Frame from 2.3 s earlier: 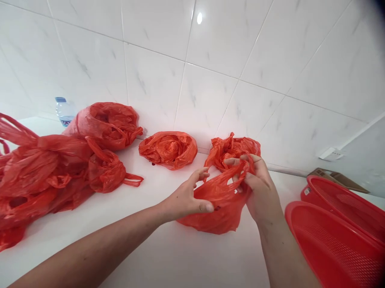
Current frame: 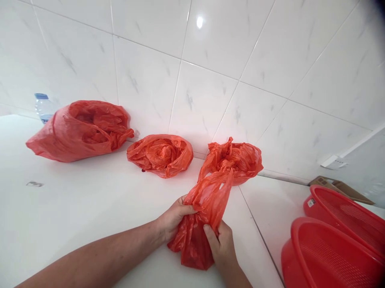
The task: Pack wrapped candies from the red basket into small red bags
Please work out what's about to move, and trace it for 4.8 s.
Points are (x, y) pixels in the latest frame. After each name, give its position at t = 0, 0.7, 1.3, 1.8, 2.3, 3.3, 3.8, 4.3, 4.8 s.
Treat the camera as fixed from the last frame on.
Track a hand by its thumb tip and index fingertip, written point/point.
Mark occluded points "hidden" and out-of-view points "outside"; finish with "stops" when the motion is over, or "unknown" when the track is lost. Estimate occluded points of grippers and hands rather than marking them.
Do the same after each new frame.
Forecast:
small red plastic bag: (200, 224) (207, 242) (204, 248) (202, 251) (201, 257) (199, 256) (200, 259) (206, 256) (216, 243)
left hand: (202, 211)/(204, 204) (203, 210)/(211, 203) (197, 203)/(201, 210) (207, 215)/(217, 217) (215, 220)/(223, 231) (206, 209)/(209, 208) (210, 210)/(216, 219) (201, 208)/(210, 201) (230, 286)/(239, 272)
right hand: (207, 223)/(204, 220) (230, 215)/(228, 213) (223, 218)/(218, 235) (211, 220)/(204, 215) (216, 221)/(206, 230) unknown

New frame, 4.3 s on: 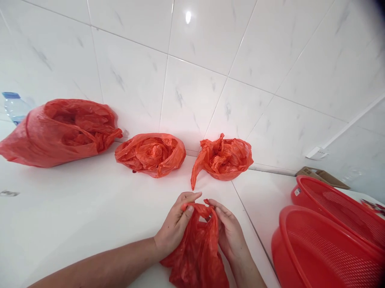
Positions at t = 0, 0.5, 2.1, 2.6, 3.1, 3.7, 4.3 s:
small red plastic bag: (197, 252) (208, 237) hidden (21, 202) stops
small red plastic bag: hidden hidden hidden hidden (206, 158) (209, 140) (206, 224)
left hand: (193, 205)/(202, 197) (223, 277)/(231, 263) unknown
right hand: (217, 207)/(210, 201) (222, 204)/(220, 197) (214, 209)/(210, 208) (210, 201)/(216, 187) (218, 181)/(230, 168) (218, 176)/(230, 168) (236, 211)/(231, 206)

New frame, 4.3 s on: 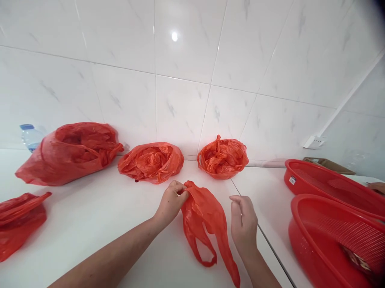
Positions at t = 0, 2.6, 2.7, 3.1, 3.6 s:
small red plastic bag: (205, 220) (207, 239) (210, 244) (212, 239) (212, 247)
right hand: (231, 205)/(227, 201) (229, 229)/(222, 225) (232, 235)/(222, 228) (238, 201)/(226, 203) (217, 241)/(209, 232)

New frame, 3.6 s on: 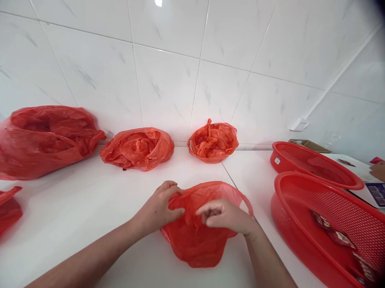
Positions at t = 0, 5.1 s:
small red plastic bag: (202, 226) (196, 214)
handful of wrapped candies: (340, 238) (298, 187)
left hand: (181, 207)/(183, 196) (172, 190)/(172, 188)
right hand: (206, 220)/(199, 213) (289, 188)/(295, 183)

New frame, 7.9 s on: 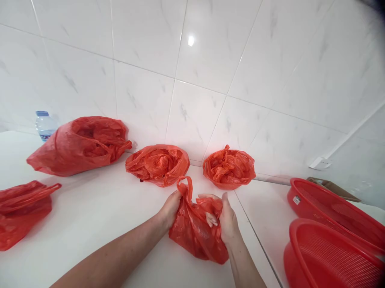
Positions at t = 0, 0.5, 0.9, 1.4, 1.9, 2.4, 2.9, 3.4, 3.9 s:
small red plastic bag: (199, 228) (197, 247) (197, 243) (198, 243) (201, 245) (204, 241) (207, 238) (202, 238) (65, 206)
left hand: (189, 189)/(188, 199) (203, 205)/(200, 204) (196, 198)/(204, 211) (197, 201)/(203, 199) (202, 213)/(210, 205) (201, 217)/(210, 205) (202, 241)/(210, 226) (192, 260)/(198, 247) (67, 242)/(93, 196)
right hand: (225, 196)/(202, 199) (200, 201)/(197, 211) (204, 204)/(195, 202) (200, 208)/(199, 203) (205, 209)/(202, 210) (219, 203)/(215, 199) (231, 204)/(228, 201) (227, 208)/(226, 205) (225, 209)/(224, 206)

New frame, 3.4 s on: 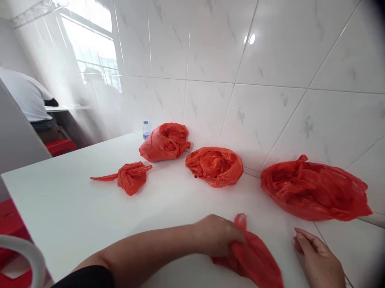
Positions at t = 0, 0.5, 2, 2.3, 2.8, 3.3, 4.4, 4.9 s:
small red plastic bag: (251, 256) (151, 181) stops
small red plastic bag: hidden hidden (286, 186) (294, 187) (324, 169) (299, 209) (242, 218) (240, 223)
crumpled red plastic bag: hidden hidden hidden hidden hidden hidden (295, 243) (279, 199)
left hand: (244, 267)/(250, 257) (156, 200)/(169, 175) (297, 196)/(294, 191) (294, 187)/(291, 187) (300, 138)/(290, 137) (321, 170)/(308, 164) (202, 207)/(216, 208) (218, 238)/(221, 248)
right hand: (297, 235)/(295, 231) (293, 235)/(291, 231) (284, 204)/(302, 192) (287, 204)/(299, 195) (287, 202)/(306, 195) (302, 215)/(291, 215) (366, 272)/(363, 268) (279, 205)/(276, 197)

